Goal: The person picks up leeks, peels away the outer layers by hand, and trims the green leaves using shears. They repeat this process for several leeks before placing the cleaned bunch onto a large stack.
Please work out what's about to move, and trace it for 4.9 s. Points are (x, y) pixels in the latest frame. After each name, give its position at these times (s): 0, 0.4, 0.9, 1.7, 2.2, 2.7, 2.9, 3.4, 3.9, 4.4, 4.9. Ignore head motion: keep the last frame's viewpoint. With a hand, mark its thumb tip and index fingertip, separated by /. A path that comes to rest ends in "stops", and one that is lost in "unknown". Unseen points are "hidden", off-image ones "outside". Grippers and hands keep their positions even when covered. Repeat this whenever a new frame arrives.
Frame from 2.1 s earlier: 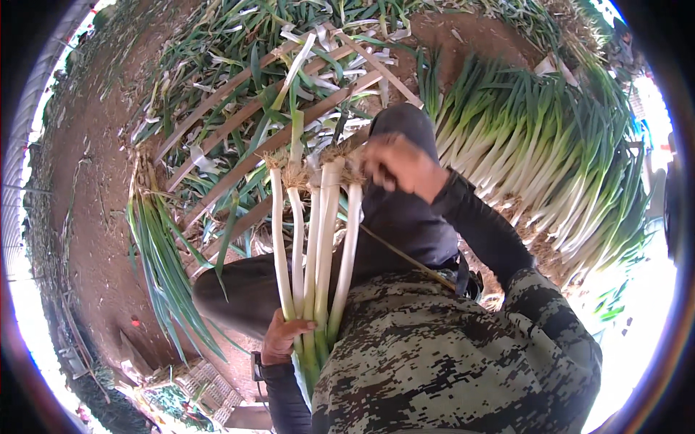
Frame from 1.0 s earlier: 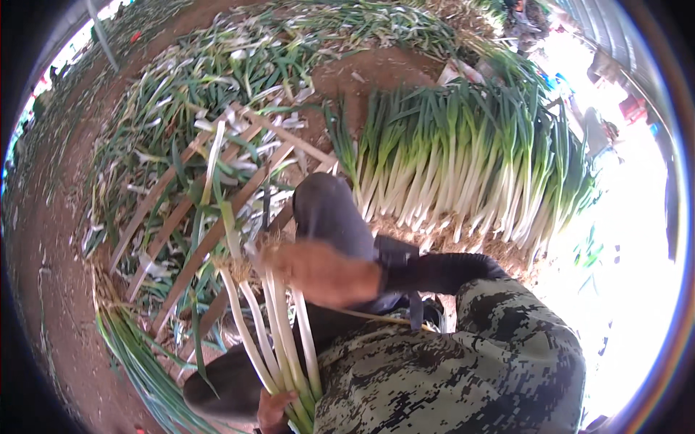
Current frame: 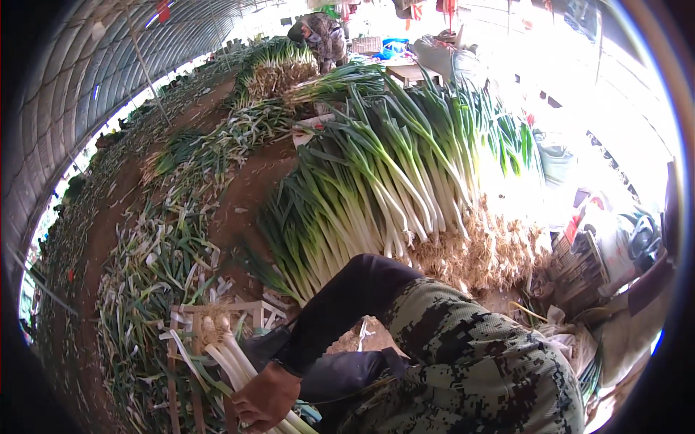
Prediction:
bunch of peeled leeks: (266, 404) (266, 355) (417, 93) (501, 145) hidden hidden hidden hidden hidden hidden hidden
metal trimming tool with hose: (243, 373) (243, 373) (243, 373) (243, 373) (243, 373) (243, 373) (243, 373) (244, 389) outside outside outside
left hand: (251, 392)/(246, 385) (249, 371)/(243, 363) (247, 351)/(239, 342) (189, 369)/(177, 362) outside outside outside outside outside outside outside
right hand: (264, 421)/(245, 427) (259, 348)/(237, 345) (457, 107)/(454, 74) (496, 169)/(513, 154) (429, 146)/(427, 135) (276, 396)/(264, 395) (302, 397)/(290, 399) (278, 408)/(273, 407) outside outside outside

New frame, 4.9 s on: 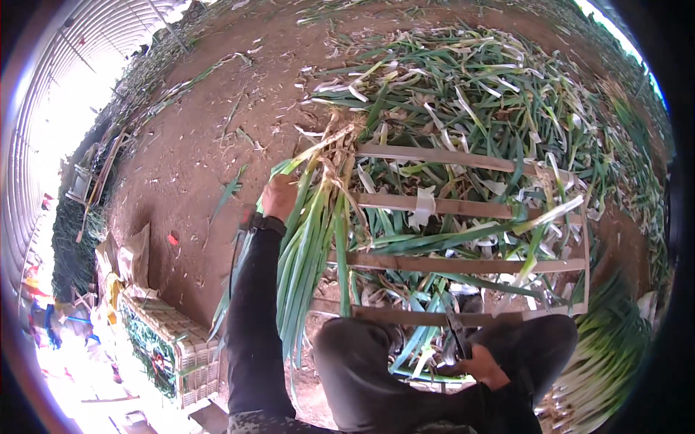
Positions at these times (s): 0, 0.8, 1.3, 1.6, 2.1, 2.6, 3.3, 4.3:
metal trimming tool with hose: (456, 336) (452, 332) (444, 343) (468, 340) (463, 346) (453, 346) (452, 344) (507, 359)
leek with long green leaves: (285, 168) (305, 179) (280, 227) (221, 270) (286, 269) (289, 260) (271, 270) (444, 291)
leek with long green leaves: hidden hidden hidden (274, 288) (299, 268) (302, 260) (285, 270) (423, 297)
left hand: (294, 185)/(293, 181) (305, 186)/(295, 183) (288, 237)/(281, 231) (249, 286)/(252, 265) (298, 273)/(287, 268) (287, 264)/(282, 255) (286, 281)/(278, 281) (422, 278)/(428, 274)
right hand: (454, 364)/(457, 356) (451, 368)/(453, 352) (449, 370)/(452, 356) (463, 365)/(465, 359) (459, 367)/(461, 358) (458, 368)/(457, 360) (457, 364)/(453, 357) (498, 380)/(490, 369)

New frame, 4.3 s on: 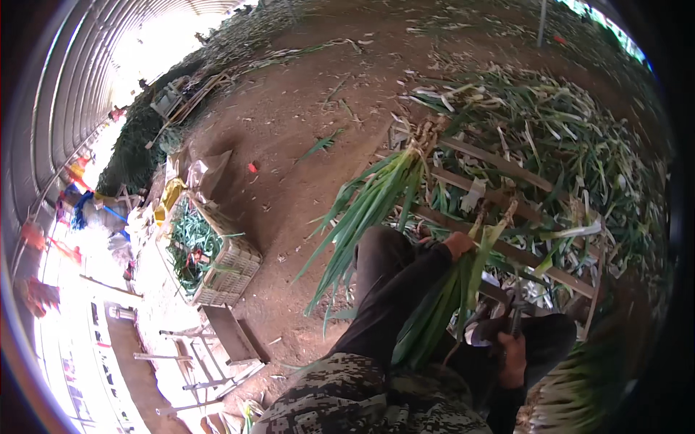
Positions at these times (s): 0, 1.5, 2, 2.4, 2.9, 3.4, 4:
metal trimming tool with hose: (515, 317) (492, 278) (511, 240) (495, 279) (498, 266) (512, 236) (488, 296)
leek with long green leaves: (458, 266) (462, 250) (462, 250) (458, 252) (462, 249) (457, 250) (453, 249)
left hand: (462, 248)/(467, 247) (472, 257)/(470, 258) (469, 259)/(466, 259) (468, 261)/(465, 261) (470, 262)/(466, 261) (462, 262)/(457, 259) (458, 253)/(452, 248)
right hand: (504, 333)/(499, 323) (479, 301)/(489, 302) (503, 258)/(506, 263) (487, 301)/(494, 302) (489, 290)/(496, 291) (508, 256)/(509, 259) (482, 319)/(491, 319)

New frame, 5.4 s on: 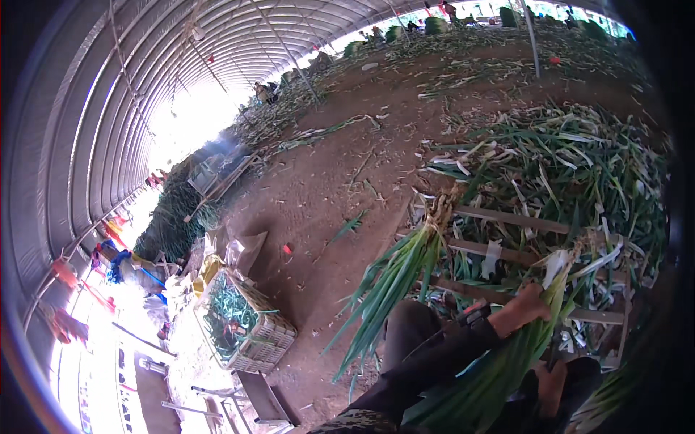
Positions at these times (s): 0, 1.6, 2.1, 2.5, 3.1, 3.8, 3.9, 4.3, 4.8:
metal trimming tool with hose: (552, 353) (514, 360) (509, 356) (513, 324) (524, 286) (511, 362) (511, 360) (518, 311) (547, 305)
leek with long green leaves: (548, 309) (521, 330) stops
leek with long green leaves: hidden (494, 313) (496, 318) (496, 317) (500, 314) (494, 326) (494, 324) (497, 317) (510, 296)
left hand: (546, 315)/(543, 304) (496, 298)/(498, 296) (489, 312)/(491, 310) (495, 307)/(497, 308) (499, 311)/(500, 312) (494, 316)/(498, 308) (493, 316)/(497, 307) (496, 313)/(501, 302) (518, 290)/(520, 290)
right hand: (543, 368)/(552, 358) (501, 386)/(511, 381) (500, 377)/(510, 373) (508, 346)/(517, 344) (518, 304)/(524, 305) (502, 390)/(513, 382) (503, 388)/(515, 380) (514, 330)/(521, 329) (537, 329)/(547, 324)

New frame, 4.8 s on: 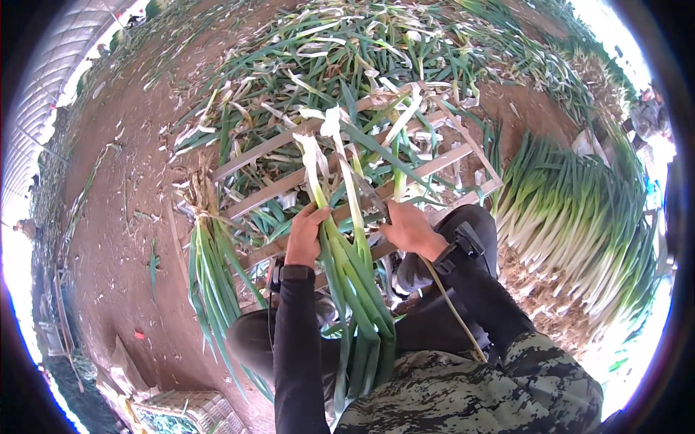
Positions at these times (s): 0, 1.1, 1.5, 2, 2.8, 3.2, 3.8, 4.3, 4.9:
metal trimming tool with hose: (374, 197) (397, 199) (384, 207) (380, 210) (374, 269) (375, 278) (346, 252) (331, 220) (323, 196)
leek with long green leaves: (326, 222) (339, 242) stops
leek with long green leaves: hidden (210, 249) (211, 247) (190, 243) (308, 248) (323, 262) (314, 256) (316, 245) (314, 247)
leek with long green leaves: hidden hidden (222, 245) (212, 242) (247, 254) (252, 259) stops
left hand: (329, 208)/(332, 204) (269, 219)/(266, 224) (214, 249)/(210, 248) (188, 230)/(191, 224) (300, 239)/(299, 244) (323, 256)/(325, 256) (303, 247)/(307, 248) (310, 244)/(317, 248) (316, 252)/(318, 251)
right hand: (383, 225)/(390, 212) (405, 230)/(412, 223) (390, 233)/(395, 228) (384, 234)/(388, 231) (388, 299)/(390, 288) (387, 309)/(391, 295) (363, 282)/(371, 271) (344, 240)/(352, 235) (338, 215)/(346, 211)

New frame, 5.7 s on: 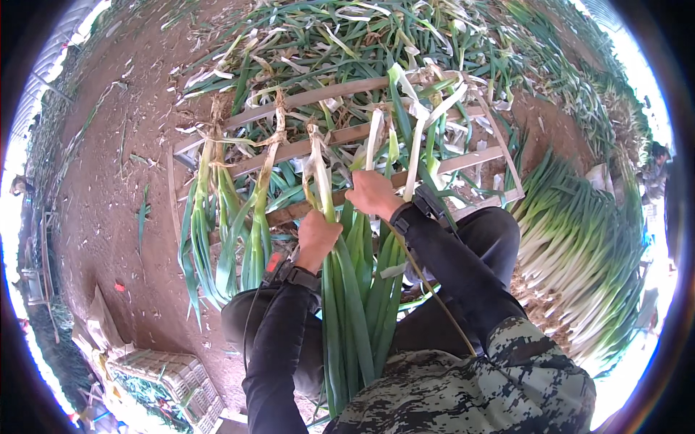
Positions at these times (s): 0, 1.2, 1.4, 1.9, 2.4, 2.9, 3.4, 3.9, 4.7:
metal trimming tool with hose: (347, 177) (384, 192) (394, 189) (428, 200) (430, 196) (414, 200) (419, 196) (403, 202) (413, 200)
leek with long green leaves: (329, 222) (333, 215) (340, 214) (363, 179) (307, 70) (358, 202) (376, 219) (370, 218) (370, 218)
leek with long green leaves: (260, 222) (260, 222) (260, 222) (260, 222) (260, 222) (260, 222) (260, 222) (262, 221) (89, 80)
left hand: (333, 226)/(323, 224) (322, 213)/(335, 196) (329, 207)/(337, 186) (350, 171)/(355, 159) (298, 47)/(312, 42) (347, 191)/(353, 183) (366, 216)/(370, 209) (261, 221)/(254, 219) (117, 71)/(123, 75)
right hand: (351, 192)/(359, 187) (393, 223)/(403, 213) (402, 221)/(412, 211) (434, 231)/(439, 223) (430, 231)/(436, 225) (418, 230)/(425, 224) (417, 223)/(425, 212) (407, 230)/(414, 215) (410, 233)/(418, 232)

